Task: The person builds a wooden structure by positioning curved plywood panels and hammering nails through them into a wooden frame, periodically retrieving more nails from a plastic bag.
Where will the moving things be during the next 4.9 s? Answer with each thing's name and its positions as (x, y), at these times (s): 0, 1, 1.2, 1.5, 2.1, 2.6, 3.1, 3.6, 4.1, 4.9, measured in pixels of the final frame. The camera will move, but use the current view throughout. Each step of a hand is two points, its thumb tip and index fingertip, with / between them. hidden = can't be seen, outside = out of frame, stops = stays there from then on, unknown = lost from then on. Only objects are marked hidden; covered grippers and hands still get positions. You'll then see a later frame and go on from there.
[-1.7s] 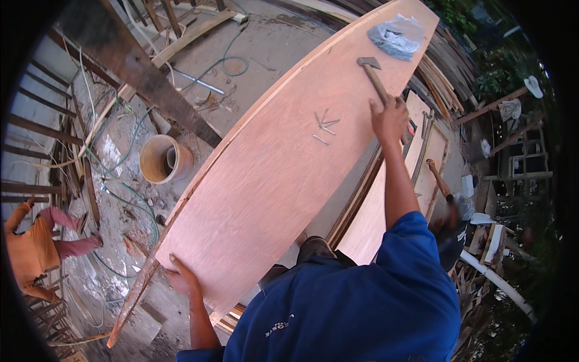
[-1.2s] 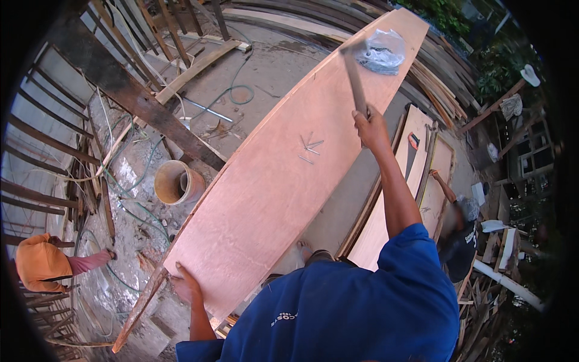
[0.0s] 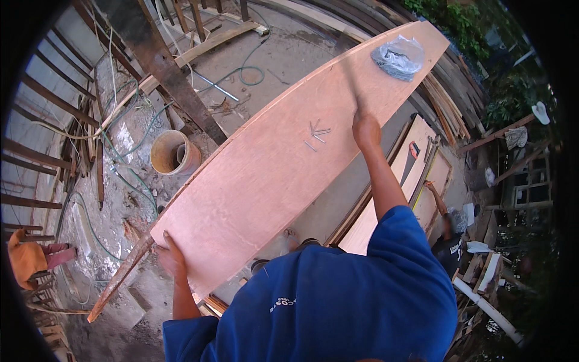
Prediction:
hatchet with wooden handle: (351, 80) (349, 87) (357, 91) (419, 38) (378, 56) (352, 105) (349, 105) (340, 112) (338, 115) (351, 105)
left hand: (167, 233)/(156, 248) (171, 229)/(167, 244) (171, 225)/(170, 240) (167, 233)/(157, 247) (167, 231)/(157, 246) (165, 233)/(164, 242) (163, 229)/(149, 222) (161, 226)/(157, 222) (261, 157)/(259, 151) (320, 125)/(318, 126)
right hand: (360, 109)/(370, 94) (363, 117)/(363, 98) (366, 121)/(365, 102) (391, 80)/(409, 64) (366, 100)/(377, 83) (349, 126)/(352, 125) (347, 134)/(360, 125) (330, 144)/(349, 133) (328, 153)/(339, 138) (356, 125)/(348, 126)

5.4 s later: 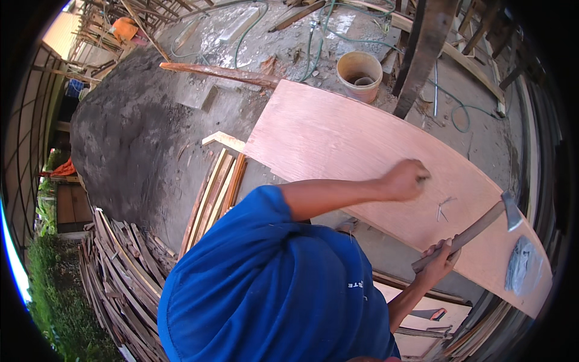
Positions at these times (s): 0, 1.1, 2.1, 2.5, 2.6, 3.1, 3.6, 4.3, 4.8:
hatchet with wooden handle: (478, 228) (308, 80) (309, 94) (360, 126) (362, 127) (364, 128) (360, 126) (315, 97) (335, 72)
steel nail: (422, 178) (290, 78) stops
left hand: (419, 184)/(426, 178) (295, 88)/(296, 86) (296, 93)/(298, 88) (294, 99)/(294, 83) (295, 99)/(294, 85) (293, 102)/(291, 91) (290, 96)/(291, 90) (293, 92)/(297, 89) (294, 93)/(298, 91)
right hand: (449, 237)/(451, 233) (299, 107)/(312, 96) (306, 119)/(315, 114) (345, 139)/(354, 142) (346, 139)/(353, 144) (345, 140)/(349, 145) (347, 138)/(355, 141) (322, 114)/(325, 96) (328, 93)/(332, 82)

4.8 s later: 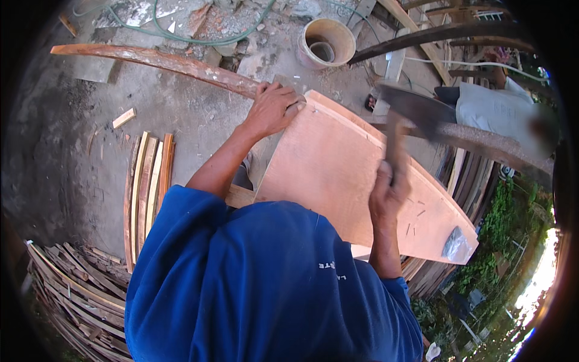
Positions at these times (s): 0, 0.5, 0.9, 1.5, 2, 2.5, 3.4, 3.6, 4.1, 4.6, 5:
hatchet with wooden handle: (396, 140) (358, 151) (335, 137) (331, 136) (333, 189) (357, 245) (378, 270) (380, 271) (418, 279) (426, 244) (422, 209)
left hand: (299, 108)/(300, 101) (300, 106)/(300, 101) (295, 105)/(297, 100) (291, 97)/(296, 95) (303, 108)/(305, 90) (392, 204)/(418, 186) (392, 205)/(393, 201) (393, 207)/(392, 203) (409, 169)/(411, 159) (411, 164)/(406, 159) (412, 164)/(412, 158)
right hand: (383, 168)/(388, 150) (352, 175)/(360, 155) (350, 171)/(358, 149) (341, 166)/(352, 146) (330, 214)/(340, 201) (347, 265)/(352, 254) (368, 282)/(370, 274) (371, 282)/(371, 275) (398, 286)/(407, 276) (405, 263)/(419, 254) (408, 227)/(422, 216)

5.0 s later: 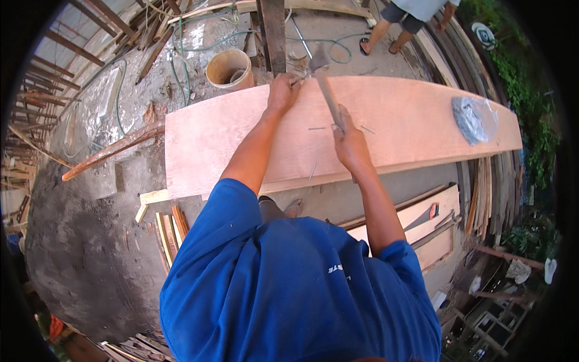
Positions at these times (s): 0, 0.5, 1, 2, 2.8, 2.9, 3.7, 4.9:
hatchet with wooden handle: (328, 95) (343, 77) (332, 72) (390, 61) (388, 56) (386, 70) (336, 214) (323, 194)
steel nail: hidden hidden hidden hidden (280, 133) (282, 132) (315, 162) hidden
left hand: (301, 79)/(299, 75) (301, 81)/(298, 77) (299, 83)/(300, 77) (303, 151)/(300, 137) (286, 137)/(282, 135) (286, 137)/(282, 133) (316, 165)/(318, 163) (289, 179)/(298, 162)
right hand: (335, 123)/(343, 102) (348, 116)/(357, 95) (335, 116)/(345, 90) (344, 104)/(355, 99) (360, 95)/(366, 92) (349, 105)/(357, 103) (318, 240)/(316, 245) (316, 227)/(326, 230)

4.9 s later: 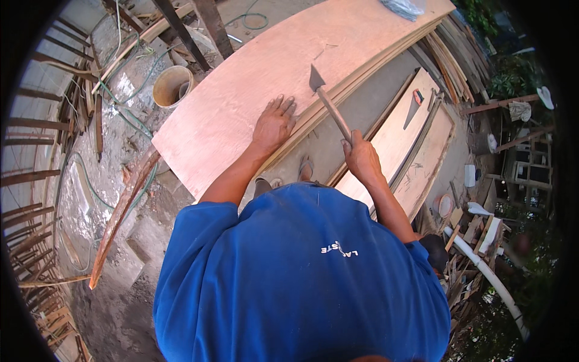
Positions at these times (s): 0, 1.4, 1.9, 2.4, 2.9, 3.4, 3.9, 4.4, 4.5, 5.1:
hatchet with wooden handle: (333, 110) (336, 116) (351, 114) (350, 103) (343, 124) (389, 128) (409, 124) (423, 136) (425, 133) (428, 86)
small bunch of steel nails: (325, 49) (325, 49) (321, 52) (317, 56) (313, 59) (332, 64) (325, 58) (409, 90) (412, 91) (417, 69)
left hand: (294, 123)/(292, 105) (288, 129)/(290, 112) (276, 130)/(287, 117) (272, 125)/(274, 119) (303, 57)/(302, 53) (315, 70)/(319, 65) (308, 65)/(305, 66) (398, 89)/(396, 82) (402, 91)/(400, 86) (411, 73)/(411, 75)
right hand: (346, 140)/(355, 138) (349, 153)/(355, 147) (356, 146)/(361, 143) (352, 140)/(360, 139) (349, 155)/(354, 156) (386, 151)/(385, 154) (406, 146)/(406, 149) (417, 152)/(414, 159) (419, 149)/(415, 156) (428, 100)/(426, 107)

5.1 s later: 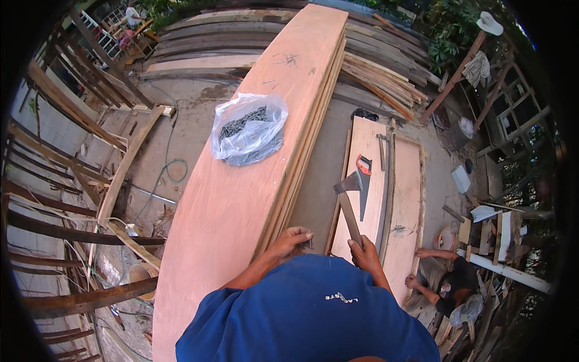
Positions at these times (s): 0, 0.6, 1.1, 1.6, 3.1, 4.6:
hatchet with wooden handle: (349, 213) (351, 165) (360, 132) (372, 125) (336, 42) hidden
small bunch of steel nails: (308, 243) (297, 159) hidden hidden hidden hidden
left hand: (310, 234)/(312, 233) (293, 153)/(299, 151) (246, 136)/(241, 129) (277, 72)/(272, 72) (283, 66)/(280, 67) (299, 13)/(284, 13)
right hand: (350, 241)/(353, 248) (355, 190)/(359, 195) (367, 151)/(370, 157) (377, 144)/(378, 151) (347, 51)/(347, 53) (382, 127)/(381, 135)

